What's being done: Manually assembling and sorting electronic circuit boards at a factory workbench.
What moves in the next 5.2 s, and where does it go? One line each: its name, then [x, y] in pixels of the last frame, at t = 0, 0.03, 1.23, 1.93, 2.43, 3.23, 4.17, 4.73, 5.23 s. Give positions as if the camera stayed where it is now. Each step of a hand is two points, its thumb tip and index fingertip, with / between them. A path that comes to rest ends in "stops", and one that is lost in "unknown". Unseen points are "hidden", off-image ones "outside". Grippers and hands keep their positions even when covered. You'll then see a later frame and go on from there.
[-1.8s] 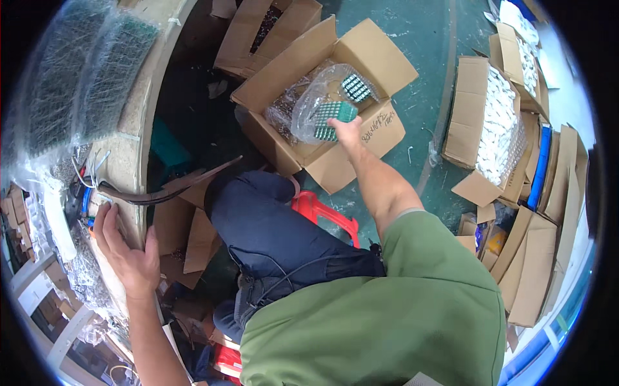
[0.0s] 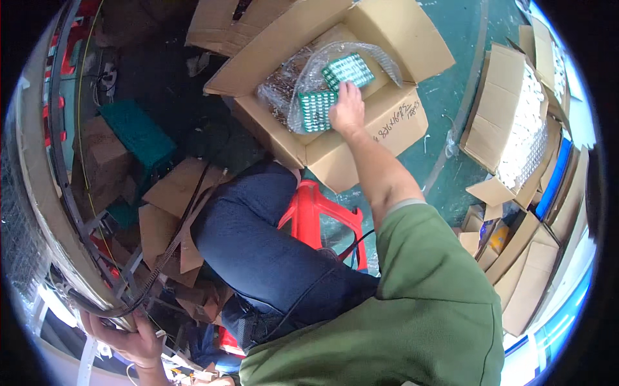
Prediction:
stack of green circuit boards with white label: [348, 72] [347, 72] [360, 69] [358, 67] [359, 80] [390, 116] [237, 385] [211, 374] [209, 365]
left hand: [127, 316]/[91, 304] [127, 316]/[91, 304] [124, 322]/[91, 313] [125, 317]/[92, 306] [127, 318]/[93, 308] [122, 309]/[89, 302] [227, 342]/[197, 264] [195, 336]/[175, 285] [194, 333]/[172, 287]
right hand: [336, 102]/[340, 84] [335, 102]/[339, 85] [363, 73]/[378, 62] [373, 73]/[384, 60] [382, 91]/[375, 59] [406, 133]/[409, 103] [313, 328]/[312, 321] [280, 334]/[264, 334] [272, 326]/[261, 319]

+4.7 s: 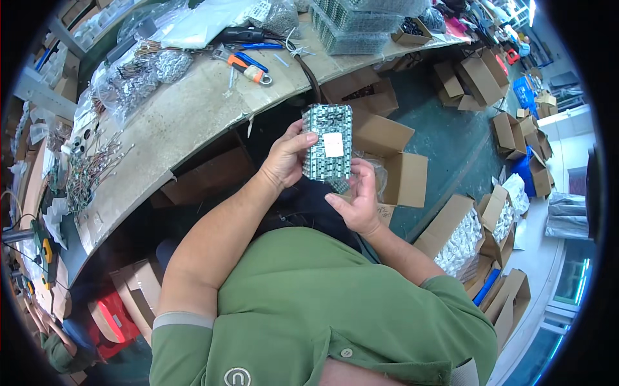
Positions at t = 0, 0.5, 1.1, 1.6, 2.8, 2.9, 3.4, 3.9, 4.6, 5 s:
stack of green circuit boards with white label: [328, 145] [318, 148] [321, 147] [323, 142] [334, 141] [341, 138] [371, 142] [410, 160] [393, 170] [388, 168]
left hand: [312, 139]/[317, 122] [307, 140]/[312, 122] [309, 142]/[310, 125] [304, 140]/[312, 128] [307, 136]/[316, 136] [310, 135]/[317, 136] [327, 134]/[329, 138] [339, 153]/[327, 141] [253, 111]/[278, 68] [252, 110]/[277, 70]
right hand: [329, 197]/[348, 166] [324, 192]/[341, 167] [325, 190]/[339, 166] [324, 191]/[339, 165] [324, 187]/[343, 159] [319, 184]/[346, 154] [322, 169]/[366, 149] [376, 178]/[387, 178] [374, 188]/[385, 187] [372, 191]/[384, 190]

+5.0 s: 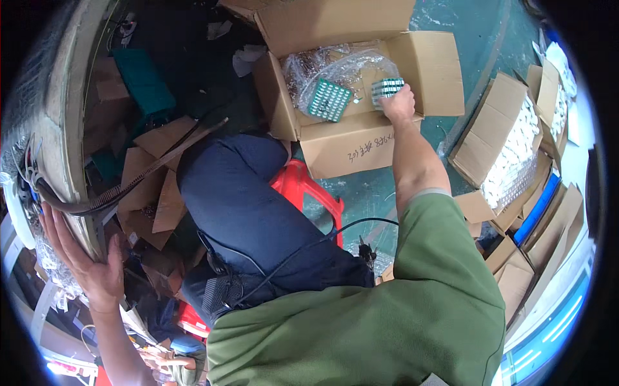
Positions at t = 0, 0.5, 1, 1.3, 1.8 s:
open cardboard box with handwriting: [350, 84] [350, 84] [350, 84] [354, 75] [349, 64]
left hand: [104, 233]/[58, 206] [101, 237]/[60, 211] [105, 233]/[56, 206] [113, 235]/[64, 203] [120, 232]/[68, 200]
right hand: [382, 100]/[400, 92] [390, 99]/[405, 91] [359, 117]/[371, 122] [314, 131]/[312, 139] [348, 112]/[350, 114]

